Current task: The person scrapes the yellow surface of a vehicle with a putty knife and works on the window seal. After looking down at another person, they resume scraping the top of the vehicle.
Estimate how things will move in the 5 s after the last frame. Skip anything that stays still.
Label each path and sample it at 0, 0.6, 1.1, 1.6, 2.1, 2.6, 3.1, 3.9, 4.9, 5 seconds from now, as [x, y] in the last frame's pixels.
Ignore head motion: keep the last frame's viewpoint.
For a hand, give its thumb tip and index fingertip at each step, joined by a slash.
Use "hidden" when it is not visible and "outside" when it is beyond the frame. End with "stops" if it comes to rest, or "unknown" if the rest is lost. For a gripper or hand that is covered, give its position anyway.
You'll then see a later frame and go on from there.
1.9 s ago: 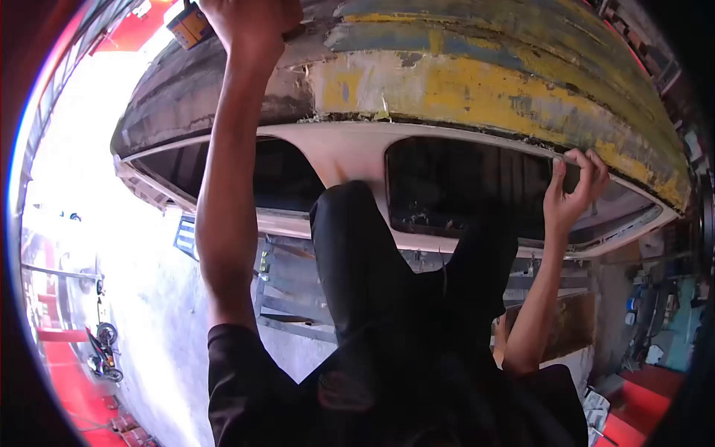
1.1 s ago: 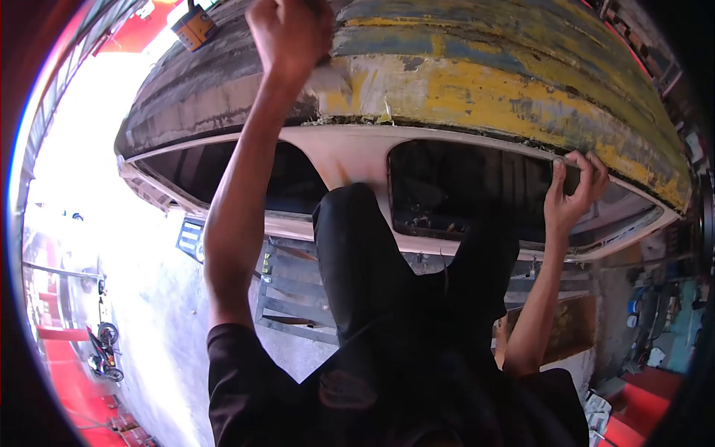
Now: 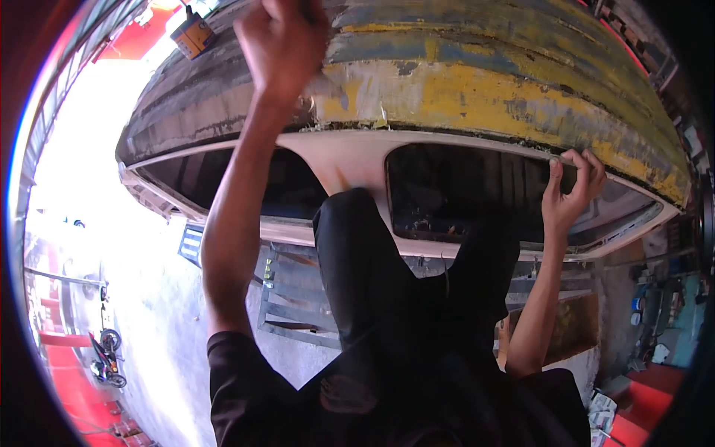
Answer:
putty knife with dark handle: [321, 80] [324, 92] [323, 98] [327, 95] [334, 102] [297, 46] [293, 58] [314, 91] [294, 67] [319, 97]
left hand: outside/[307, 16] outside/[303, 25] outside/[301, 30] outside/[316, 35] outside/[326, 37] outside outside/[266, 4] outside/[331, 18] outside/[282, 4] outside/[327, 20]

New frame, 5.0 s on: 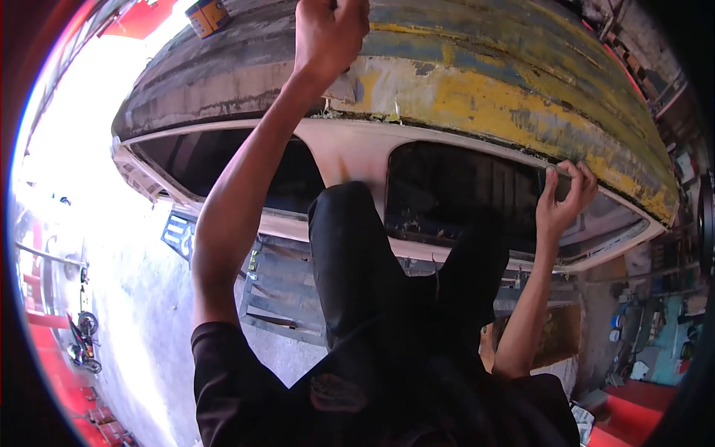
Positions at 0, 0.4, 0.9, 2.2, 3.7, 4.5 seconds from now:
putty knife with dark handle: [343, 83] [328, 52] [314, 48] [336, 61] [317, 64] [338, 77]
left hand: outside/[361, 12] outside outside outside outside outside/[296, 8]

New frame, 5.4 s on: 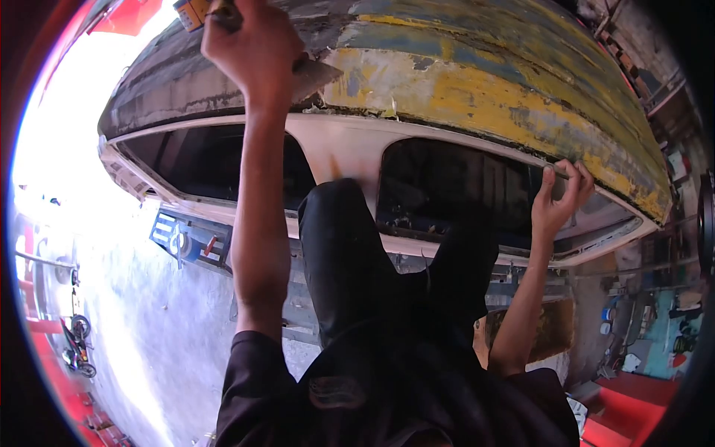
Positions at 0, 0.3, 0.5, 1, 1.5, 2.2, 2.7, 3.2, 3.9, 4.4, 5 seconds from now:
putty knife with dark handle: [309, 70] [306, 61] [337, 75] [346, 80] [353, 79] [324, 61] [329, 69] [331, 68] [350, 11] [318, 52] [332, 73]
left hand: outside/[260, 7] outside/[258, 4] outside/[301, 8] outside/[327, 17] outside/[339, 20] outside outside/[319, 4] outside/[327, 4] outside/[342, 19] outside outside/[339, 6]

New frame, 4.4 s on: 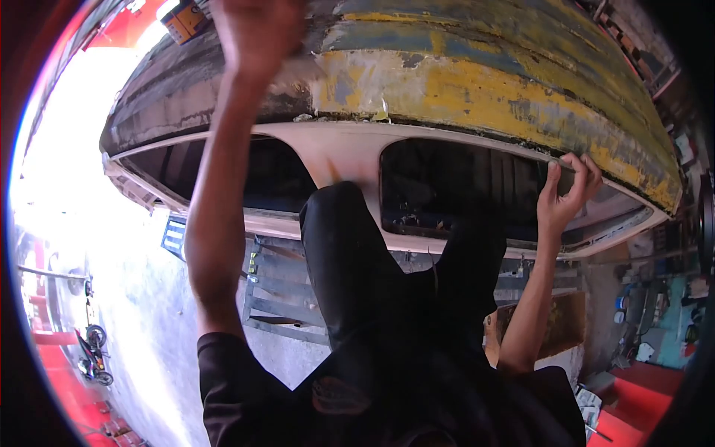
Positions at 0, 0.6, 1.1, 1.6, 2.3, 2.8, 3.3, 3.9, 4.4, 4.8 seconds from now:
putty knife with dark handle: [297, 61] [313, 82] [315, 84] [309, 80] [267, 61] [293, 68] [265, 68] [266, 66] [293, 73] [269, 73]
left hand: outside outside/[312, 12] outside/[311, 15] outside/[304, 5] [185, 8]/[197, 22] [219, 7]/[235, 23] [184, 30]/[203, 42] [189, 29]/[205, 34] [202, 22]/[228, 33] [182, 41]/[206, 50]

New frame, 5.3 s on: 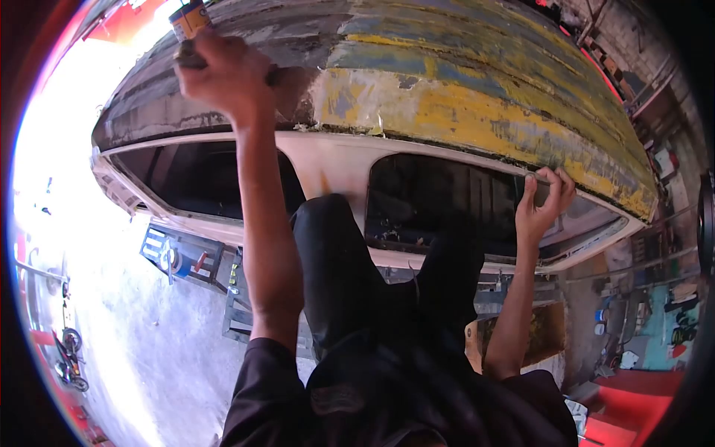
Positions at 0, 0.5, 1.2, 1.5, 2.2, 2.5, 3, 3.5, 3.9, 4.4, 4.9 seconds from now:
putty knife with dark handle: [283, 80] [306, 80] [284, 71] [279, 75] [308, 81] [308, 82] [315, 83] [288, 76] [313, 82] [317, 84] [300, 82]
left hand: [212, 29]/[224, 45] [240, 19]/[259, 28] [201, 28]/[219, 37] [199, 36]/[213, 44] [239, 29]/[249, 39] [229, 34]/[244, 46] [237, 29]/[258, 46] [209, 35]/[227, 46] [237, 32]/[253, 45] [230, 36]/[246, 52] [214, 44]/[232, 53]

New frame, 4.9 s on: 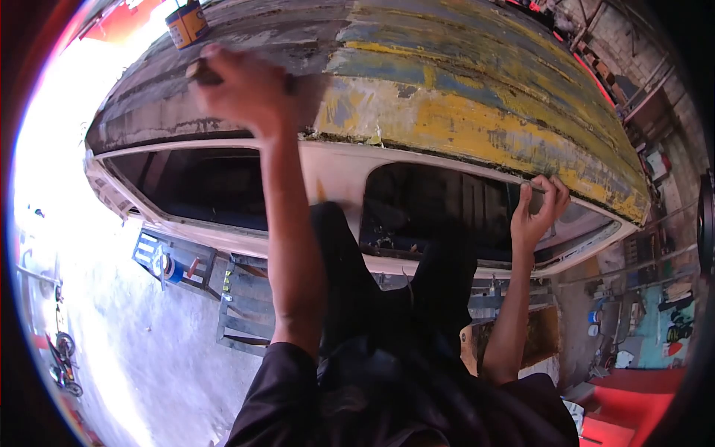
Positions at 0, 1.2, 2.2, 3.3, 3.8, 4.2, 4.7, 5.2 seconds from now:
putty knife with dark handle: [299, 89] [324, 93] hidden [289, 82] [299, 81] [311, 90] [297, 80] [302, 72]
left hand: [213, 48]/[231, 58] [247, 37]/[261, 55] [203, 30]/[219, 45] [227, 15]/[242, 36] [247, 4]/[260, 21] [273, 4]/[281, 24] outside/[277, 18] outside/[295, 7]

